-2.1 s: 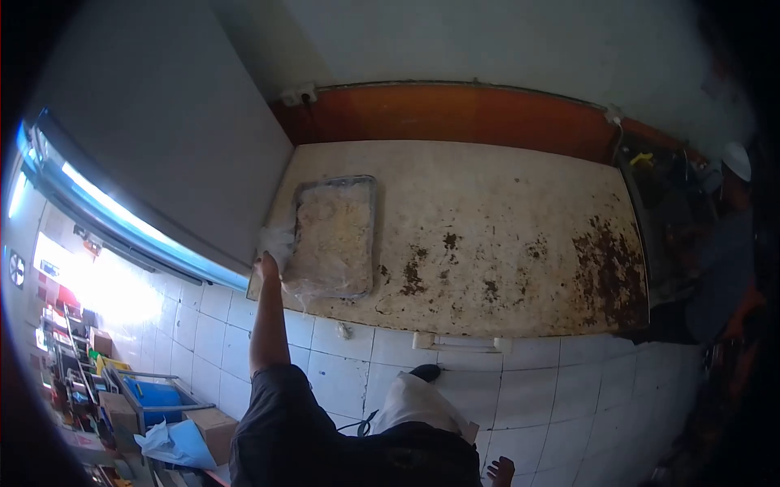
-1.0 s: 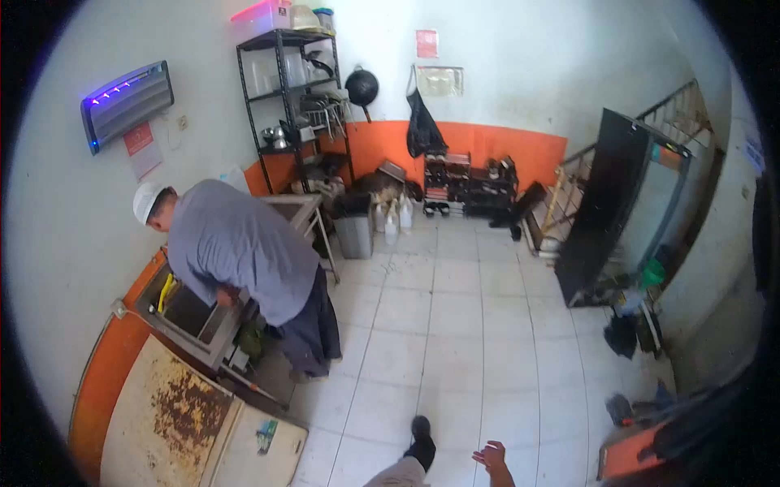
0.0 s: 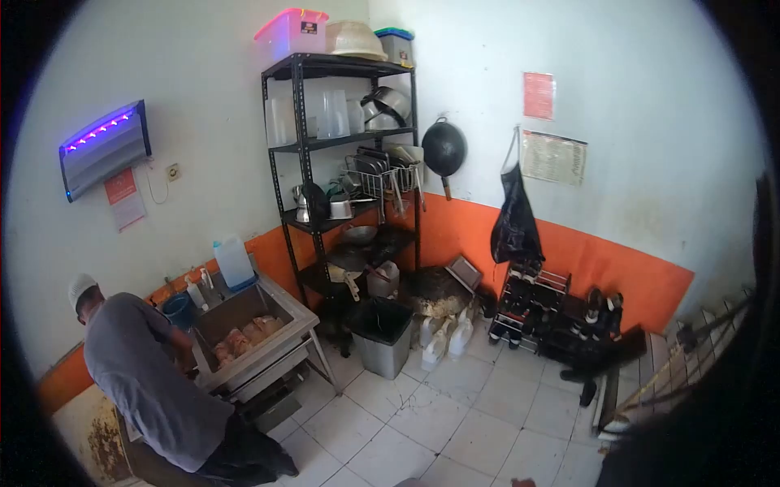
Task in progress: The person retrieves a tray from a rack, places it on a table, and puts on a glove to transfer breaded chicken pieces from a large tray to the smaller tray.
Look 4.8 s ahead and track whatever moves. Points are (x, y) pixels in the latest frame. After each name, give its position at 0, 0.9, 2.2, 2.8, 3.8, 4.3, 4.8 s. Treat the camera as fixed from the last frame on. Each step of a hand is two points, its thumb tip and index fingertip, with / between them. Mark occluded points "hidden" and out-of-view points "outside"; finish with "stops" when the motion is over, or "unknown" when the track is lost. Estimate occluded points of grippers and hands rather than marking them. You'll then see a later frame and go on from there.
small metal tray: (400, 158) (400, 158) (396, 149) (391, 150) (399, 148) (424, 147) (431, 189)

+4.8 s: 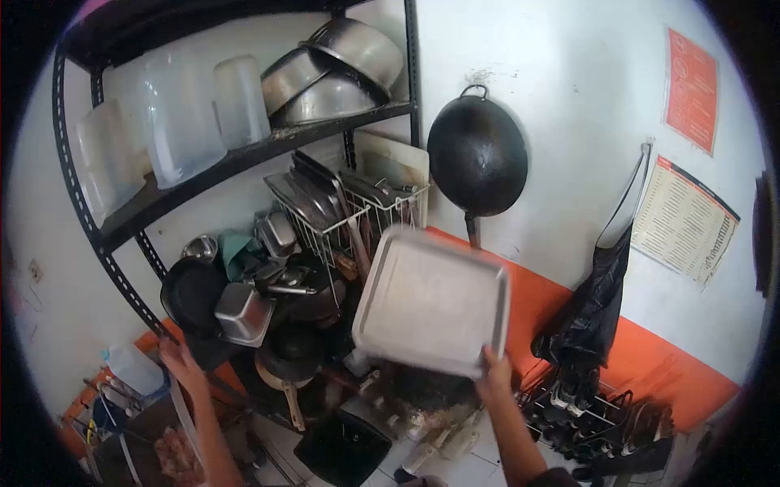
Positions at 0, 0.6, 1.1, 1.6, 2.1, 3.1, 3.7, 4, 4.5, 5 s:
small metal tray: (433, 302) (389, 418) (354, 482) hidden hidden hidden hidden hidden hidden hidden
left hand: (184, 348)/(170, 340) (382, 443)/(366, 441) outside unknown
right hand: (487, 348)/(483, 345) (403, 456)/(396, 451) (419, 466)/(417, 462) outside unknown

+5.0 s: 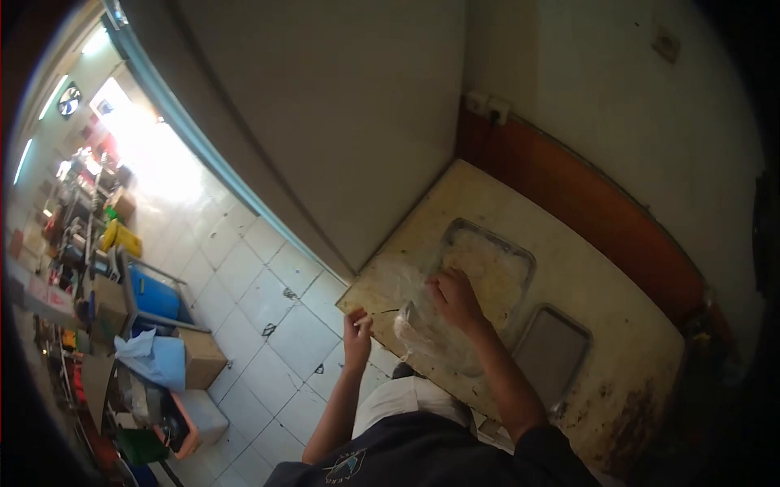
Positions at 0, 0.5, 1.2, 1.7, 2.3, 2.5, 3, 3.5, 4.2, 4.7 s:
clear plastic glove: (412, 282) (464, 341) (504, 359) (539, 354) (590, 377) (600, 367) (611, 376) (555, 404) (470, 347) (464, 342)
left hand: (375, 321)/(365, 310) (457, 339)/(459, 330) (494, 415)/(497, 409) (537, 411)/(543, 409) (595, 417)/(595, 413) (601, 410)/(600, 408) (586, 392)/(586, 387) (437, 349)/(429, 343) (404, 349)/(385, 332) (419, 337)/(435, 334)
right hand: (436, 287)/(432, 280) (511, 347)/(529, 337) (512, 393)/(509, 373) (555, 385)/(557, 349) (611, 381)/(593, 345) (631, 372)/(611, 333) (644, 389)/(644, 348) (556, 392)/(569, 388) (454, 338)/(458, 334) (447, 332)/(446, 328)

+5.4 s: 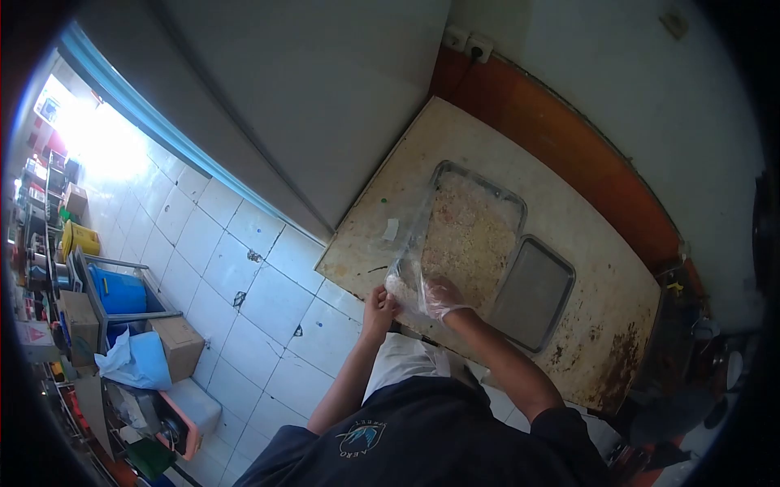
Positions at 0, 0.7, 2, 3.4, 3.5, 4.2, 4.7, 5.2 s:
clear plastic glove: (442, 297) (442, 299) (438, 290) (563, 282) (542, 275) (533, 275) (540, 276) (553, 261)
breaded chicken piece: hidden hidden (399, 276) (546, 280) (530, 274) (519, 272) (526, 274) (540, 264)
breaded chicken piece: hidden hidden hidden (555, 260) (540, 256) (526, 252) stops
left hand: (391, 295)/(385, 286) (406, 306)/(388, 286) (401, 294)/(382, 274) (399, 295)/(382, 276) (400, 295)/(383, 275) (401, 297)/(383, 276) (401, 300)/(384, 285) (500, 335)/(488, 319)
right hand: (417, 295)/(423, 289) (411, 307)/(423, 289) (409, 293)/(426, 265) (545, 263)/(550, 267) (532, 266)/(542, 266) (520, 266)/(529, 263) (527, 268)/(538, 262) (544, 268)/(542, 250)

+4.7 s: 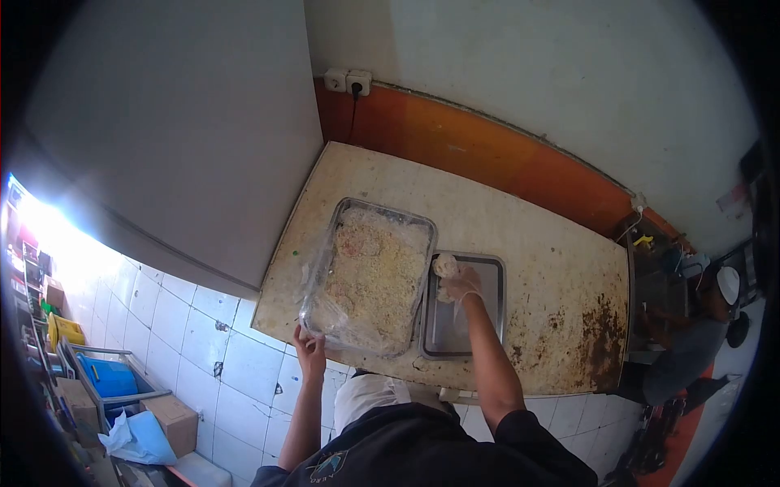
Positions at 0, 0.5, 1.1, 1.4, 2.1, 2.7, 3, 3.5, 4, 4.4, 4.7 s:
clear plastic glove: (463, 285) (471, 267) (480, 266) (471, 282) (465, 283) (464, 280) (464, 272) (462, 272) (466, 270) (486, 278) (485, 290)
breaded chicken piece: (444, 287) (453, 274) (467, 276) (450, 290) (448, 291) (448, 292) (447, 291) (447, 292) (444, 279) stops
breaded chicken piece: (446, 267) (442, 269) (451, 265) (455, 268) (454, 267) (453, 267) (452, 265) (451, 265) (459, 266) (474, 281) (464, 283)
left hand: (323, 339)/(307, 329) (433, 352)/(418, 340) (427, 353)/(418, 337) (429, 354)/(420, 338) (434, 354)/(424, 336) stops
right hand: (445, 281)/(459, 271) (462, 277)/(456, 259) (466, 282)/(464, 262) (448, 282)/(457, 279) (449, 277)/(463, 279) (446, 278)/(466, 268) (448, 276)/(467, 254) (446, 277)/(465, 254) (449, 274)/(474, 252) (469, 273)/(477, 259) (469, 278)/(472, 267)

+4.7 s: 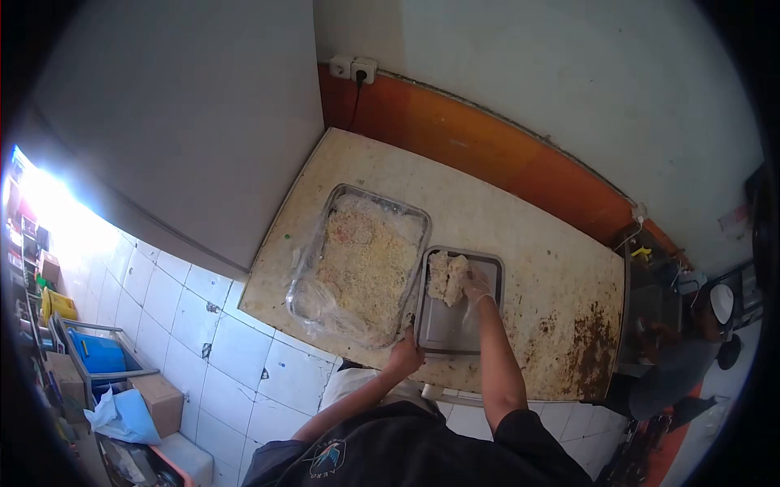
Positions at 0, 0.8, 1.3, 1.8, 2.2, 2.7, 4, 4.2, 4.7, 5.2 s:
clear plastic wrap: (314, 307) (314, 307) (305, 295) (308, 290) (310, 293) (309, 287) (315, 295) (315, 295) (313, 298) (314, 291)
clear plastic glove: (477, 287) (417, 289) (339, 310) (363, 305) (349, 226) (349, 216) (503, 279) (491, 278) (445, 258) (359, 211)
breaded chicken piece: hidden hidden (349, 230) (349, 230) (335, 227) (341, 220) (484, 275) (473, 281) hidden hidden
left hand: (421, 348)/(410, 327) (395, 359)/(391, 343) (305, 317)/(290, 308) (314, 304)/(302, 299) stops
right hand: (461, 274)/(465, 263) (395, 275)/(396, 272) (319, 306)/(325, 303) (342, 299)/(341, 294) (334, 239)/(341, 218) (336, 239)/(343, 215) (488, 259)/(494, 253) (482, 268)/(490, 260) (430, 244)/(432, 243) (347, 224)/(350, 206)

